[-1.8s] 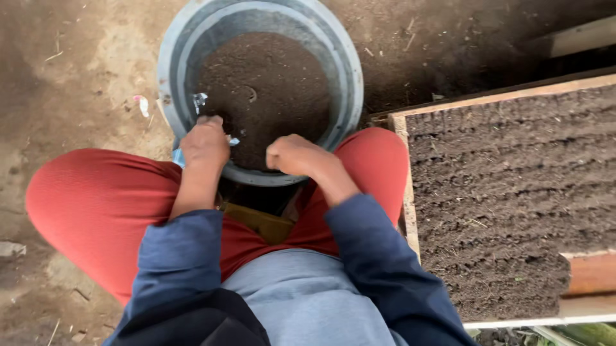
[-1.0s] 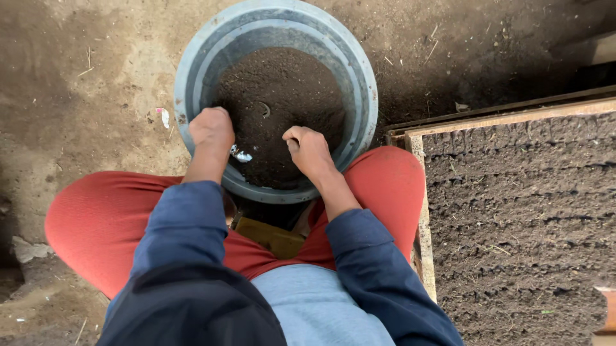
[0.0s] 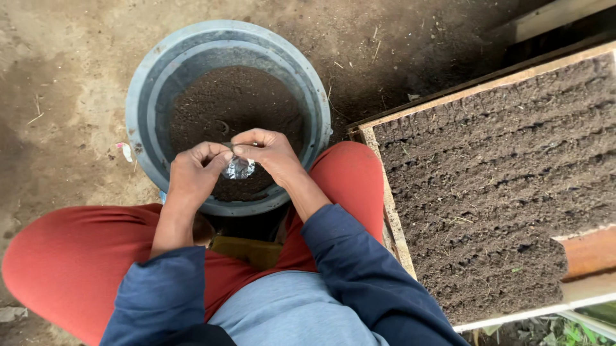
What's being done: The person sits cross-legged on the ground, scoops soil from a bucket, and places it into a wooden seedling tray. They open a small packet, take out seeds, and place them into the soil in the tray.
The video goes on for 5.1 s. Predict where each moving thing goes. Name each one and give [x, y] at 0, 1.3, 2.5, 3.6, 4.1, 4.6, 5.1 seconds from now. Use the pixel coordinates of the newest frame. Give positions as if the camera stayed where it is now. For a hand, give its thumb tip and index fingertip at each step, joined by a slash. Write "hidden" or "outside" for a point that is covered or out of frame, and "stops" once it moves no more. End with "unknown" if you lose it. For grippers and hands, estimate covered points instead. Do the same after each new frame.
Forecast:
small clear plastic seedling bag: [238, 164] [233, 158] [305, 148] [294, 150] outside hidden hidden
left hand: [228, 155]/[228, 152] [226, 157]/[235, 152] [312, 164]/[310, 158] [272, 165]/[266, 136] [478, 271]/[496, 256] [413, 218]/[433, 202] [193, 160]/[181, 148]
right hand: [234, 150]/[235, 139] [244, 148]/[244, 143] [322, 152]/[323, 129] [293, 157]/[296, 148] [605, 277]/[605, 273] [543, 277]/[541, 273] [563, 236]/[558, 237]

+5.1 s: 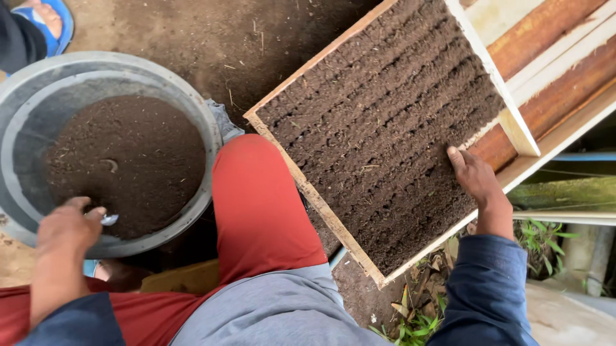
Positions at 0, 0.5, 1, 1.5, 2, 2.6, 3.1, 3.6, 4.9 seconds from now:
small clear plastic seedling bag: hidden hidden hidden hidden hidden hidden hidden [152, 189] [141, 183]
folded bundle of whitish plastic bags: [109, 219] [87, 214] [67, 209] outside [16, 195] [87, 206] [112, 218] [66, 234] [66, 234]
left hand: [100, 208]/[85, 201] [127, 213]/[92, 209] [133, 203]/[109, 201] [36, 191]/[2, 187] [96, 193]/[77, 191] [124, 217]/[110, 212] [139, 212]/[126, 206] [157, 191]/[138, 174] [144, 185]/[132, 177]
right hand: [449, 148]/[455, 151] [447, 148]/[469, 144] [161, 219]/[149, 232] [83, 171]/[78, 173] [118, 186]/[121, 178] [116, 151]/[118, 134] [153, 171]/[173, 167] [144, 188]/[140, 184] [133, 161]/[134, 155]

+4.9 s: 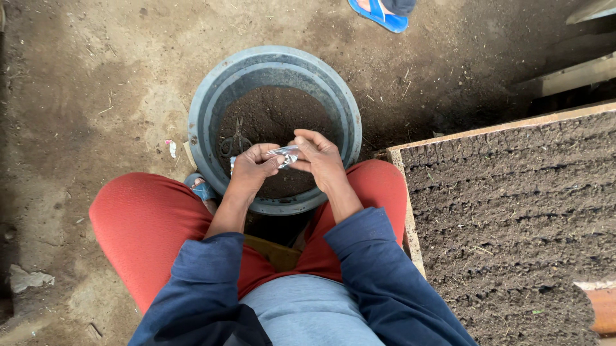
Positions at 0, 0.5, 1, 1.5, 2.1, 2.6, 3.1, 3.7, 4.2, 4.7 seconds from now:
small clear plastic seedling bag: [285, 156] [282, 150] [282, 160] [284, 160] [291, 165] [278, 164] [265, 163] [296, 168] [295, 157] [285, 152]
left hand: [285, 158]/[277, 148] [280, 149]/[275, 141] [282, 146]/[283, 151] [282, 144]/[284, 154] [289, 162]/[289, 166] [263, 159]/[262, 163] [252, 157]/[266, 155] [296, 165]/[298, 161] [297, 161]/[302, 148] [293, 164]/[292, 158]
right hand: [296, 138]/[295, 133] [289, 146]/[294, 137] [286, 151]/[286, 145] [282, 146]/[282, 157] [294, 168]/[300, 169] [289, 175]/[288, 161] [307, 164]/[311, 145] [307, 112]/[300, 120] [300, 163]/[295, 153] [294, 183]/[298, 160]

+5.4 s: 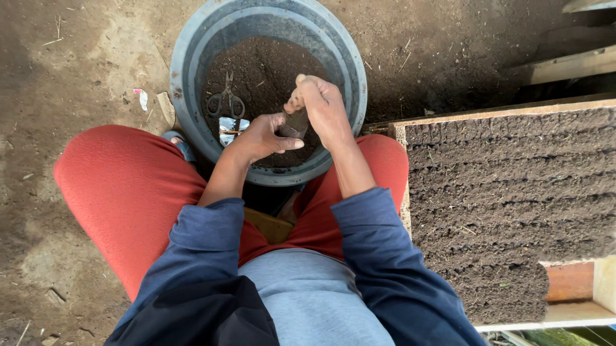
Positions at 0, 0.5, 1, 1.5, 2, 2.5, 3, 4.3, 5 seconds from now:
small clear plastic seedling bag: [289, 129] [342, 123] [588, 273] hidden hidden hidden hidden hidden hidden
small clear plastic seedling bag: hidden hidden [298, 140] [298, 140] [265, 139] [289, 127] [293, 124] [281, 128] [290, 121]
left hand: [302, 143]/[298, 135] [299, 128]/[296, 125] [473, 246]/[483, 237] [452, 223]/[463, 215] [261, 141]/[264, 133] [276, 121]/[278, 119] [282, 112]/[281, 111] [273, 131]/[280, 127] [288, 125]/[292, 113]
right hand: [299, 78]/[304, 102] [343, 129]/[340, 112] [581, 273]/[595, 262] [549, 241]/[536, 255] [534, 195]/[545, 189] [284, 118]/[291, 99] [291, 120]/[297, 104] [291, 88]/[290, 90] [294, 135]/[287, 123]

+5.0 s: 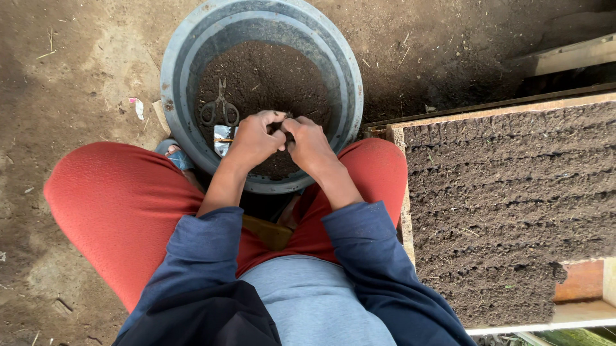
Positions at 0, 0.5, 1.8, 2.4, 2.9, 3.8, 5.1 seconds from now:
small clear plastic seedling bag: [284, 127] [268, 123] [554, 215] hidden hidden hidden hidden
folded bundle of whitish plastic bags: [223, 140] [223, 140] [223, 140] [223, 140] [223, 140] [234, 131] [245, 122]
left hand: [283, 130]/[287, 118] [282, 133]/[277, 131] [414, 161]/[425, 149] [470, 288]/[484, 272] [378, 145]/[374, 144] [234, 133]/[225, 122] [233, 136]/[232, 124]
right hand: [290, 140]/[282, 128] [275, 158]/[279, 138] [522, 216]/[539, 198] [557, 253]/[540, 260] [443, 152]/[448, 148] [240, 125]/[243, 117] [251, 111]/[255, 106]

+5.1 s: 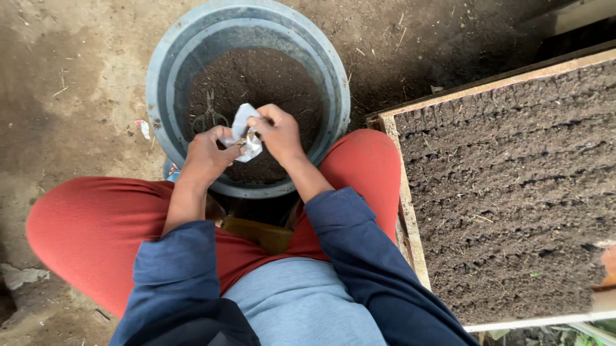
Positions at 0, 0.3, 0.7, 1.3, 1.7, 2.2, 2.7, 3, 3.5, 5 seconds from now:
folded bundle of whitish plastic bags: [245, 132] [259, 106] [256, 108] [257, 106] [275, 87] [260, 101] [270, 103] [269, 102] [264, 86] [243, 96]
small wad of whitish plastic bags: hidden [221, 149] [213, 147] [198, 144] [198, 144] [198, 144] [198, 144] [198, 144] [198, 144] hidden
left hand: [236, 147]/[235, 135] [216, 150]/[215, 135] [254, 117]/[244, 110] [256, 115]/[247, 100] [252, 115]/[255, 106] [255, 98]/[255, 101] [220, 89]/[256, 104] [223, 91]/[259, 105] [263, 102]/[259, 105] [231, 97]/[236, 102]
right hand: [251, 120]/[255, 115] [266, 105]/[269, 102] [263, 105]/[267, 104] [266, 103]/[267, 97] [281, 87]/[284, 84] [262, 105]/[267, 96] [276, 97]/[278, 95] [275, 97]/[277, 94] [274, 89]/[276, 87] [263, 98]/[265, 103]

